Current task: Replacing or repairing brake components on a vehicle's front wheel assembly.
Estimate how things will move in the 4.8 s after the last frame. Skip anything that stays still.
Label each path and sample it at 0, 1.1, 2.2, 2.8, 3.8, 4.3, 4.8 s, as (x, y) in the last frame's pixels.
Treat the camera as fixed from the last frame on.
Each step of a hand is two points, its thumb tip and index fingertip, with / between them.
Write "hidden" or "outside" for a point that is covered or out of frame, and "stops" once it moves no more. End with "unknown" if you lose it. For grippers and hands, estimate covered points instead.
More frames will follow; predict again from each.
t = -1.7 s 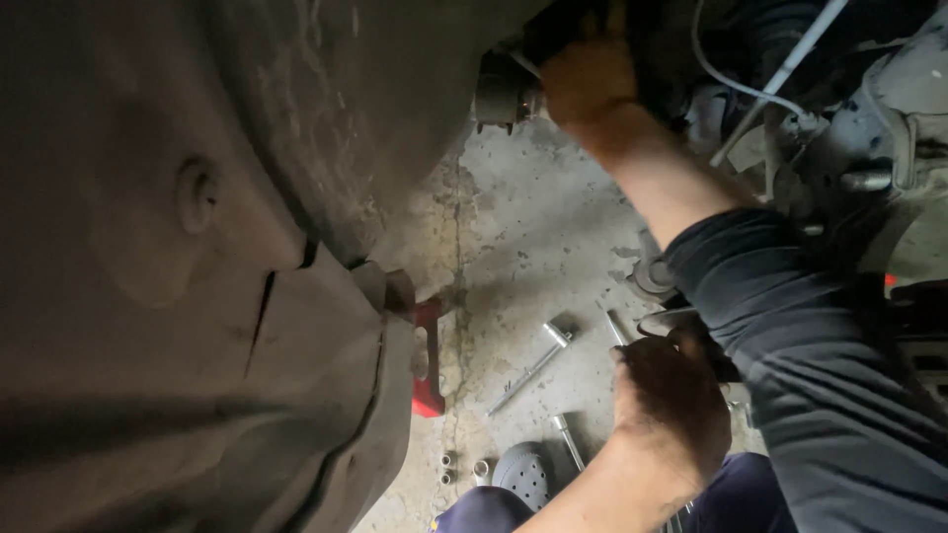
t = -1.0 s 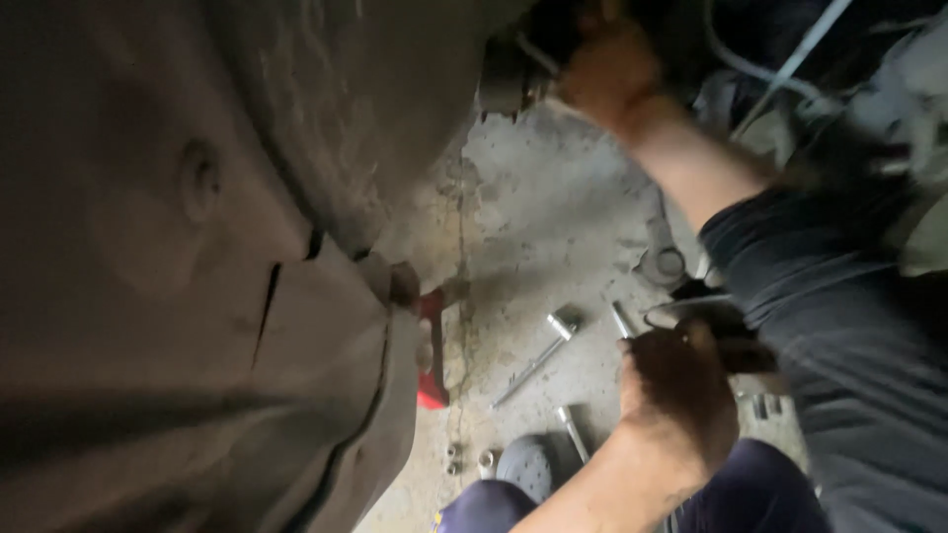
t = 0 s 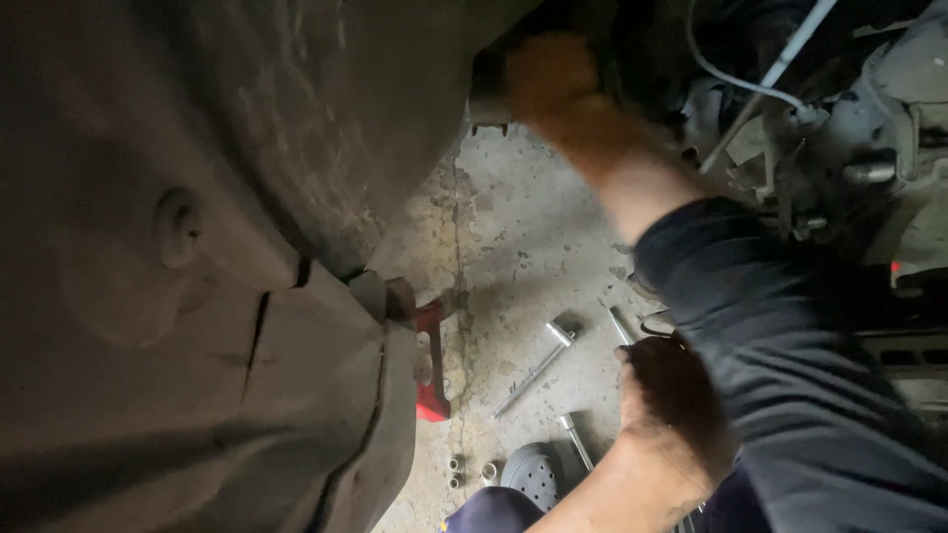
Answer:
left hand: (739, 408)/(704, 344) (722, 398)/(684, 357) (713, 388)/(672, 350) (710, 404)/(670, 350) (689, 408)/(662, 356) (686, 410)/(653, 360) (714, 386)/(676, 334)
right hand: (517, 80)/(522, 65) (569, 91)/(584, 70) (567, 85)/(577, 69) (512, 99)/(514, 80) (474, 65)/(478, 53) (541, 86)/(547, 81) (556, 104)/(573, 92)

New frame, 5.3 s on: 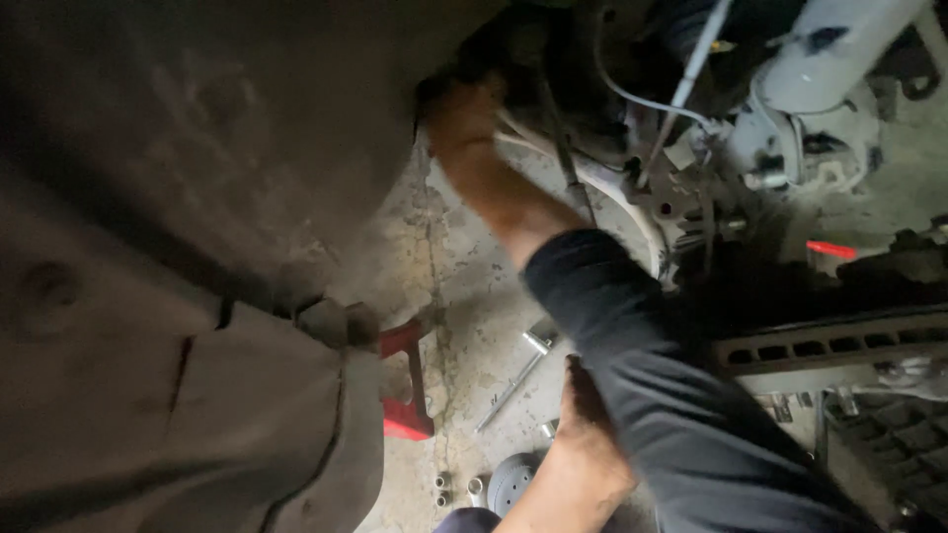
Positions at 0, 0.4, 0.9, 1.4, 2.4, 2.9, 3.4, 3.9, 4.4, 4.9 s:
metal ratchet wrench: (487, 96) (482, 91) (477, 86) (468, 82) (478, 101) (481, 98) (484, 96) (487, 93) (474, 80) (497, 94)
left hand: (675, 427)/(636, 374) (670, 428)/(642, 373) (663, 394)/(633, 351) (659, 392)/(628, 359) (667, 391)/(628, 352) (689, 405)/(659, 356) (695, 414)/(664, 344) (667, 392)/(635, 354) (675, 385)/(634, 340) (680, 383)/(641, 348)
right hand: (460, 112)/(463, 108) (451, 115)/(456, 110) (509, 116)/(513, 108) (494, 119)/(498, 116) (508, 109)/(510, 107) (474, 137)/(474, 131) (460, 95)/(461, 92) (514, 110)/(523, 109) (503, 111)/(505, 108) (520, 104)/(528, 98)

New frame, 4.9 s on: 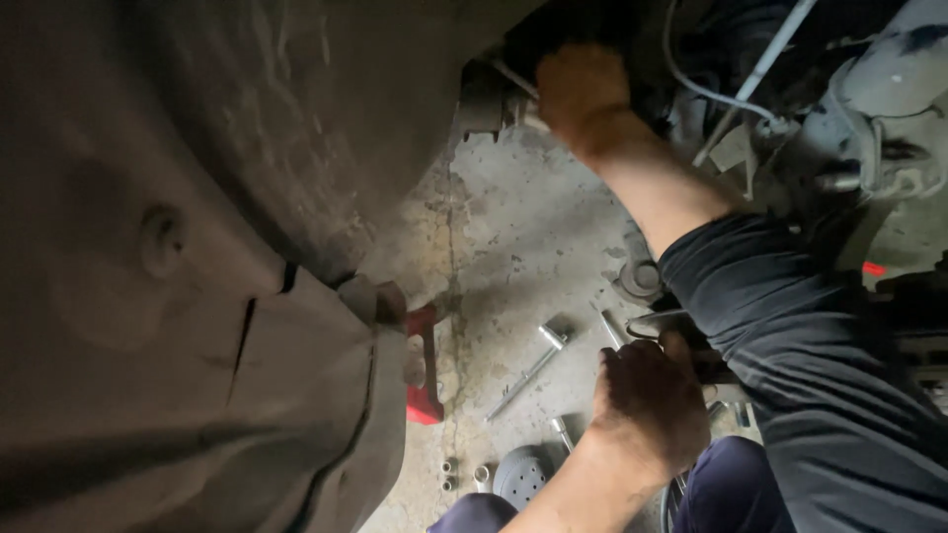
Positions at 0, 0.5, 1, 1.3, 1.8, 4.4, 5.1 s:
metal ratchet wrench: (527, 86) (525, 80) (523, 74) (524, 77) (523, 88) (520, 67) (518, 73)
left hand: (705, 391)/(665, 353) (697, 400)/(683, 353) (699, 399)/(665, 349) (697, 395)/(666, 352) (695, 396)/(666, 357) (695, 392)/(687, 330) (696, 391)/(675, 321)
right hand: (551, 97)/(558, 92) (478, 81)/(487, 75) (549, 99)/(561, 94) (559, 107)/(565, 102) (544, 118)/(560, 108) (539, 76)/(546, 72) (547, 93)/(550, 87)

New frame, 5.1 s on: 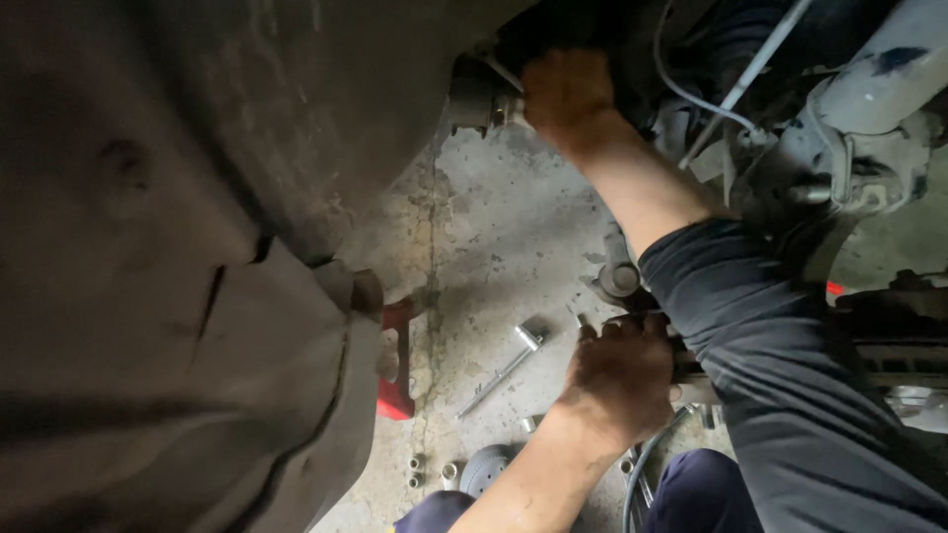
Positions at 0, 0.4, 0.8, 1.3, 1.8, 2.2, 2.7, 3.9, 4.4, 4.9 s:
metal ratchet wrench: (512, 80) (522, 74) (530, 69) (542, 61) (534, 73) (528, 82) (529, 90) (515, 76) stops
left hand: (665, 395)/(649, 327) (710, 387)/(691, 321) (673, 395)/(664, 353) (672, 405)/(666, 380) (691, 399)/(675, 360) (687, 396)/(659, 334) (672, 390)/(647, 333) (619, 374)/(608, 359) (625, 382)/(607, 333) (591, 390)/(568, 353)
right hand: (539, 102)/(542, 96) (472, 97)/(481, 94) (519, 101)/(520, 99) (550, 69)/(555, 63) (511, 99)/(516, 98) (560, 101)/(563, 96) (558, 105)/(563, 101) (544, 94)/(543, 95) (538, 100)/(542, 93) (514, 105)/(543, 98)

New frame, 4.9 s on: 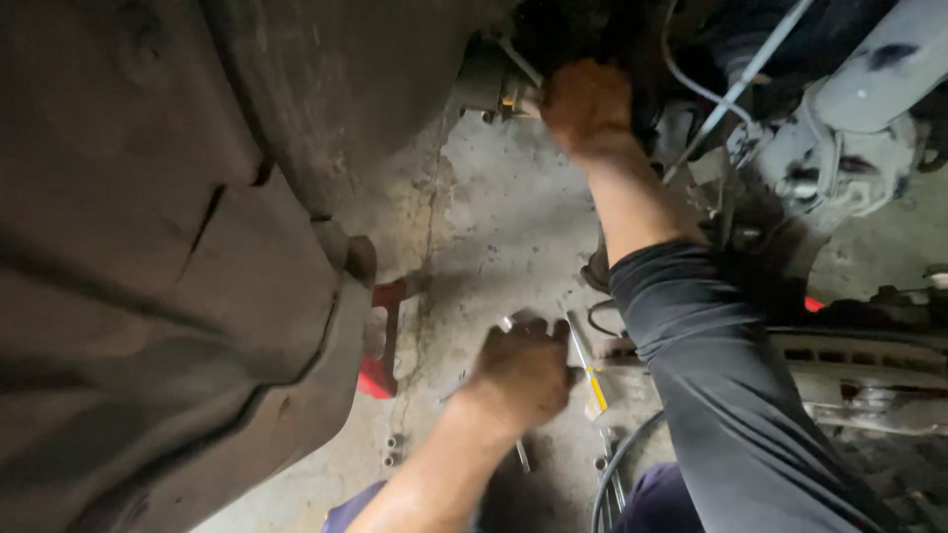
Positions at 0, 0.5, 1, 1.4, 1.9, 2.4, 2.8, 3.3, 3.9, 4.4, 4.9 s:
left hand: (569, 374)/(552, 338) (621, 377)/(599, 341) (628, 378)/(601, 350) (613, 375)/(594, 343) (622, 378)/(590, 322) (622, 378)/(589, 324) (629, 381)/(597, 341) (637, 385)/(604, 343) (631, 382)/(601, 351) (631, 381)/(600, 354) (629, 380)/(605, 366)
right hand: (532, 101)/(560, 98) (544, 92)/(557, 95) (545, 89)/(554, 96) (551, 87)/(550, 98) (562, 95)/(561, 99) (562, 89)/(561, 96) (564, 92)/(564, 91) (565, 91)/(569, 95) (559, 95)/(560, 102) (556, 94)/(554, 98) (539, 84)/(545, 44)

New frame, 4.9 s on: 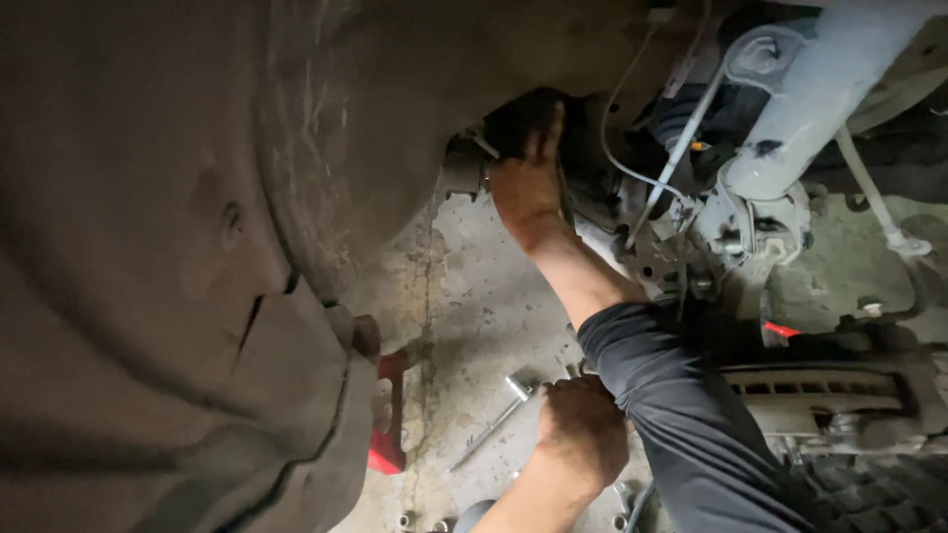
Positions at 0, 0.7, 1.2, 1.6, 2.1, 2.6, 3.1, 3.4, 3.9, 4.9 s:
left hand: (622, 431)/(600, 419) (614, 427)/(598, 402) (620, 426)/(599, 420) (615, 425)/(600, 418) (615, 430)/(604, 414) (622, 426)/(603, 420) (628, 427)/(603, 420) (631, 429)/(606, 427) (617, 421)/(601, 404) (629, 430)/(603, 389)
right hand: (501, 172)/(501, 139) (485, 174)/(492, 159) (525, 170)/(532, 167) (500, 175)/(507, 165) (513, 178)/(518, 173) (502, 190)/(500, 183) (503, 185)/(526, 178) (507, 171)/(513, 169) (499, 171)/(508, 170) (465, 163)/(477, 163)

